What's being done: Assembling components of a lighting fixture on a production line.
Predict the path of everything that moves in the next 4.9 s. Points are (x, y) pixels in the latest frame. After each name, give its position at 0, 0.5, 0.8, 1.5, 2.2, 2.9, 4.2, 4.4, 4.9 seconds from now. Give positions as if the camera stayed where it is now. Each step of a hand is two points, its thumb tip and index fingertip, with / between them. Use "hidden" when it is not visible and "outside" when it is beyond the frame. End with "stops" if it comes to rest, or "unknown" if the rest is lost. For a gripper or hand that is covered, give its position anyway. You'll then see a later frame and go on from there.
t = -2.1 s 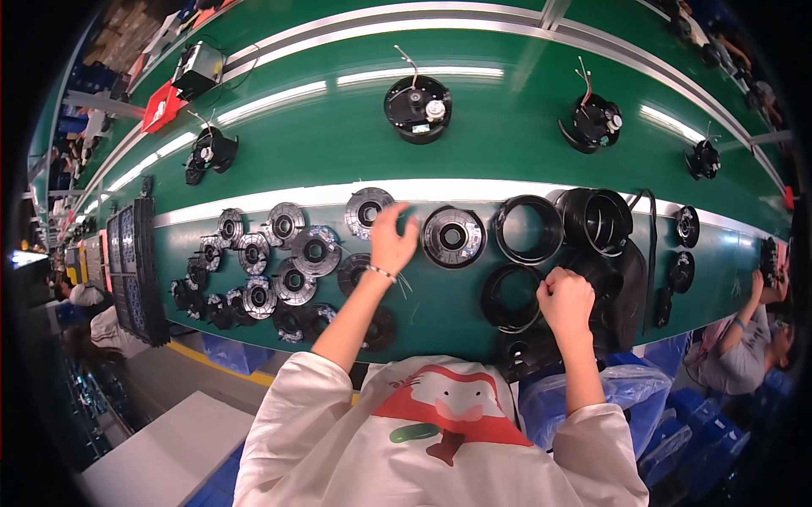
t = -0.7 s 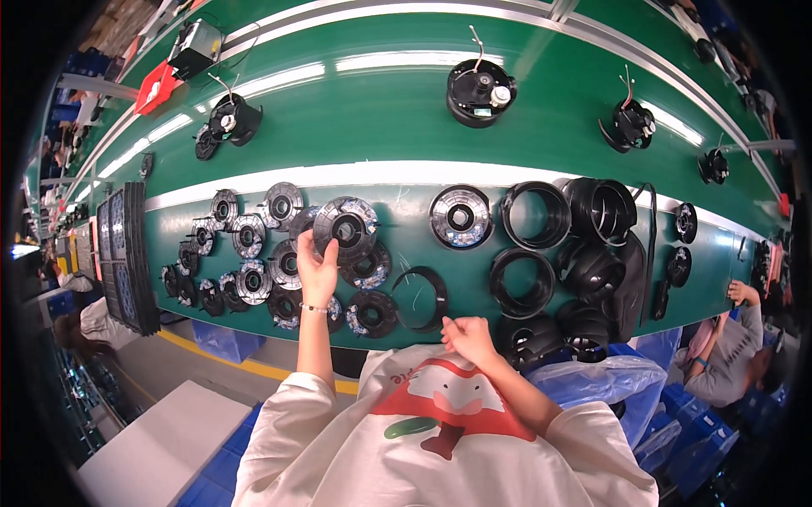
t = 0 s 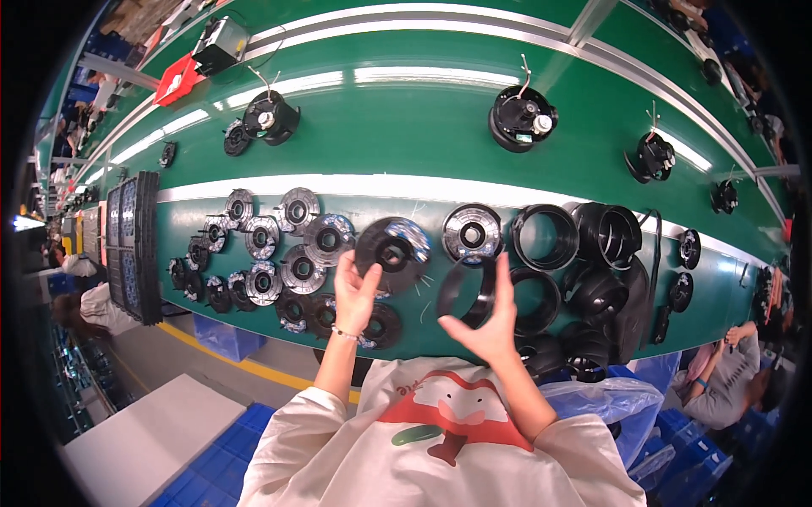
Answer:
black round plate with circuit board: (393, 255) (447, 291) (453, 291) (465, 288) (447, 341) (456, 303) stops
black plastic ring: (467, 293) (451, 290) (458, 290) (467, 287) (449, 341) (456, 303) stops
black round plate with circuit board: (378, 272) (378, 272) (378, 272) (378, 272) (378, 272) (383, 274) (446, 261) (451, 264) (467, 249)
black plastic ring: (529, 300) (529, 300) (529, 300) (529, 300) (529, 300) (530, 301) (444, 243) (453, 246) (461, 241)
left hand: (379, 266)/(368, 250) (406, 279)/(446, 271) (420, 260)/(455, 265) (420, 263)/(464, 263) (430, 326)/(438, 312) (388, 264)/(387, 241) (421, 260)/(417, 242) (425, 265)/(419, 250) (431, 268)/(424, 254)
right hand: (441, 321)/(500, 257) (433, 317)/(491, 253) (438, 324)/(495, 257) (434, 327)/(500, 250) (435, 373)/(470, 325) (560, 290)/(566, 289) (424, 308)/(479, 206) (435, 302)/(465, 214) (437, 282)/(497, 188)

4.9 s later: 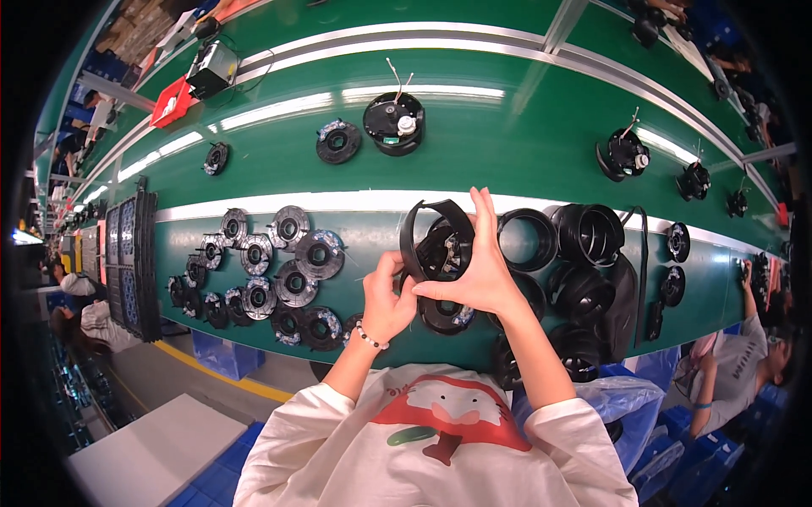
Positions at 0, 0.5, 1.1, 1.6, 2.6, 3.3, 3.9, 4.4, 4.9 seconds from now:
black round plate with circuit board: (444, 251) (430, 259) (424, 282) (402, 293) (371, 258) (384, 256) stops
black plastic ring: (439, 245) (444, 255) (423, 281) (402, 293) (371, 258) (384, 256) stops
black round plate with circuit board: (337, 142) (337, 142) (337, 142) (337, 142) (337, 142) (337, 142) (457, 116) (427, 351) (394, 385)
black plastic ring: (521, 299) (521, 299) (521, 299) (521, 299) (508, 301) (506, 299) (509, 262) (503, 298) (460, 410)
left hand: (416, 274)/(409, 261) (407, 266)/(408, 244) (382, 251)/(423, 246) (368, 255)/(420, 254) (342, 248)/(353, 238) (343, 165)/(344, 158) (450, 141)/(440, 118) (406, 348)/(447, 316) (400, 372)/(413, 364)
right hand: (420, 285)/(473, 195) (428, 301)/(480, 210) (411, 332)/(449, 233) (409, 339)/(427, 231) (538, 293)/(545, 297) (540, 305)/(545, 307) (517, 299)/(548, 242) (513, 328)/(547, 270) (471, 391)/(467, 363)

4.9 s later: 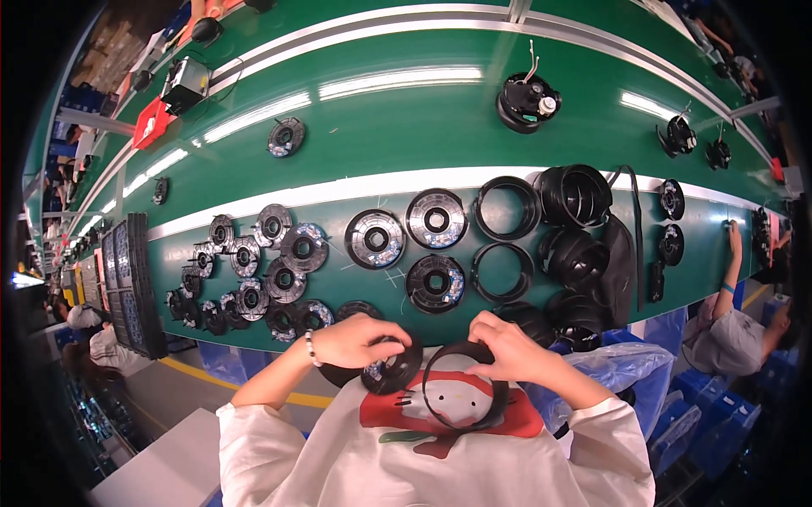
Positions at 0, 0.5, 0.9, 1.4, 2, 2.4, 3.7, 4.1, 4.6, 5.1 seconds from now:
black round plate with circuit board: (391, 364) (377, 378) (393, 285) (399, 282) (403, 282) (411, 283) (419, 299) (411, 298) (344, 187) (315, 215)
black plastic ring: (464, 387) (473, 391) (458, 380) (464, 371) (459, 389) (485, 320) (419, 297) (411, 299) (345, 188) (314, 216)
left hand: (399, 353)/(412, 343) (387, 365)/(393, 361) (370, 284)/(370, 256) (382, 290)/(371, 250) (390, 303)/(373, 265) (408, 313)/(387, 270) (351, 262)/(422, 253) (377, 290)/(416, 253) (317, 176)/(330, 162) (306, 185)/(315, 180)
right hand: (474, 366)/(468, 338) (478, 388)/(449, 353) (468, 368)/(482, 362) (467, 375)/(459, 325) (469, 427)/(448, 352) (475, 365)/(497, 280) (408, 349)/(443, 246) (395, 347)/(435, 244) (433, 312)/(461, 252) (543, 337)/(555, 309)

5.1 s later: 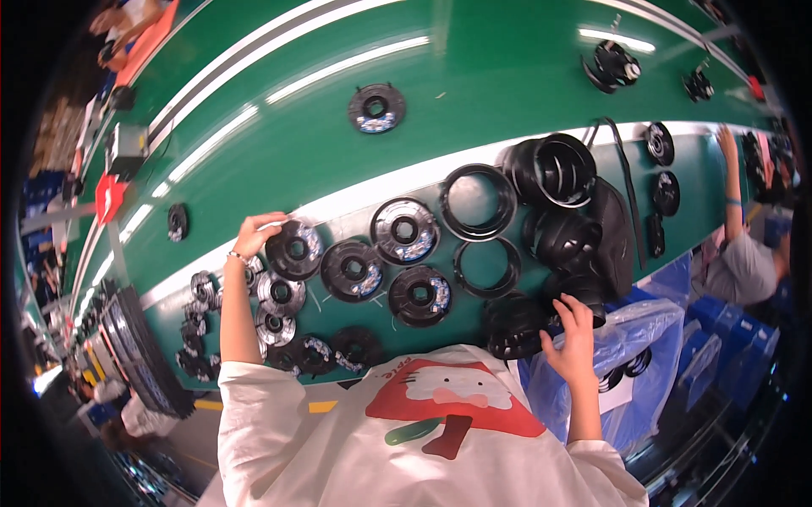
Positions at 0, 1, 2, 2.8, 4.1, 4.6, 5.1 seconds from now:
black round plate with circuit board: (377, 109) (358, 210) (452, 298) (440, 299) (428, 335) (408, 353) (419, 338)
black plastic ring: (574, 302) (582, 310) (455, 303) (458, 307) (428, 338) (408, 354) (419, 339)
black plastic ring: hidden hidden hidden hidden hidden (516, 348) (509, 325)
left hand: (277, 220)/(285, 210) (352, 219)/(333, 187) (409, 310)/(422, 277) (411, 296)/(417, 274) (375, 336)/(421, 290) (379, 356)/(399, 313) (404, 336)/(406, 314)
right hand: (551, 333)/(560, 305) (556, 326)/(563, 300) (432, 339)/(516, 251) (438, 360)/(508, 255) (423, 383)/(447, 286) (487, 366)/(519, 314) (534, 325)/(533, 319)

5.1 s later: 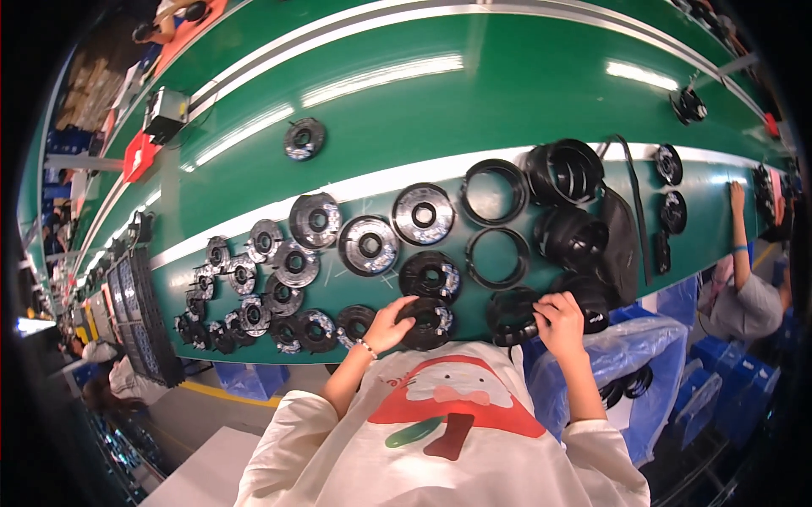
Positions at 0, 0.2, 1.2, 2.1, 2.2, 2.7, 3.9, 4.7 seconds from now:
black round plate with circuit board: (425, 323) (431, 319) (462, 310) stops
black plastic ring: (425, 323) (431, 319) (462, 310) stops
black round plate with circuit board: (303, 139) (303, 139) (343, 83) (356, 153) (367, 196) (429, 291) (427, 267) (429, 276)
black plastic ring: (515, 313) (528, 313) (482, 350) (444, 355) (491, 249) (430, 269) stops
left hand: (411, 319)/(415, 299) (411, 314)/(418, 297) (355, 140)/(348, 128) (367, 188)/(359, 170) (383, 227)/(367, 205) (397, 310)/(425, 254) (361, 242)/(421, 227) (367, 256)/(436, 239)
right hand: (540, 315)/(539, 307) (559, 318)/(560, 311) (500, 316)/(495, 300) (477, 395)/(416, 305) (479, 320)/(508, 199) (425, 328)/(479, 223) (413, 332)/(456, 215) (419, 327)/(450, 219)

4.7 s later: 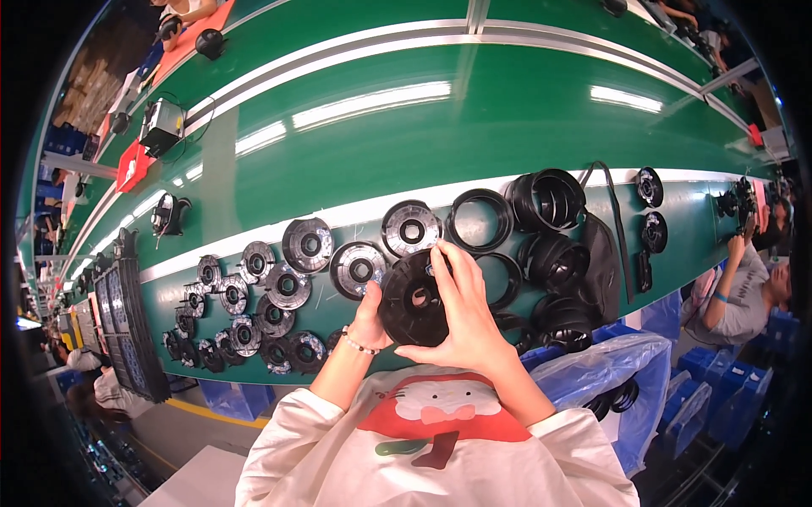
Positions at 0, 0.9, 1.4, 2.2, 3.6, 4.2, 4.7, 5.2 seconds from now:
black round plate with circuit board: (436, 285) (436, 285) (436, 285) (436, 285) (436, 285) (436, 285) (436, 285) (375, 211)
black plastic ring: (436, 285) (436, 285) (436, 285) (436, 285) (436, 285) (436, 285) (436, 285) (375, 211)
black round plate with circuit board: (359, 270) (359, 270) (359, 270) (359, 270) (359, 270) (376, 200) (425, 121) (425, 121)
black plastic ring: (359, 270) (359, 270) (359, 270) (359, 270) (359, 270) (376, 200) (425, 121) (425, 121)
black round plate with circuit board: (417, 298) (445, 219) (402, 106) (479, 86) stops
black plastic ring: (417, 298) (445, 219) (402, 106) (479, 86) stops
black round plate with fitted rim: (411, 228) (411, 228) (411, 228) (405, 201) (475, 122) stops
left hand: (360, 280)/(423, 265) (358, 197)/(379, 181) (377, 101)/(379, 101) (386, 199)/(385, 189) (429, 161)/(407, 149) (362, 213)/(358, 200) (402, 228)/(387, 205) (360, 211)/(358, 206)
right hand: (407, 345)/(436, 247) (674, 339)/(685, 339) (681, 344)/(678, 347) (685, 361)/(677, 356) (690, 364)/(677, 381) (685, 355)/(671, 372) stops

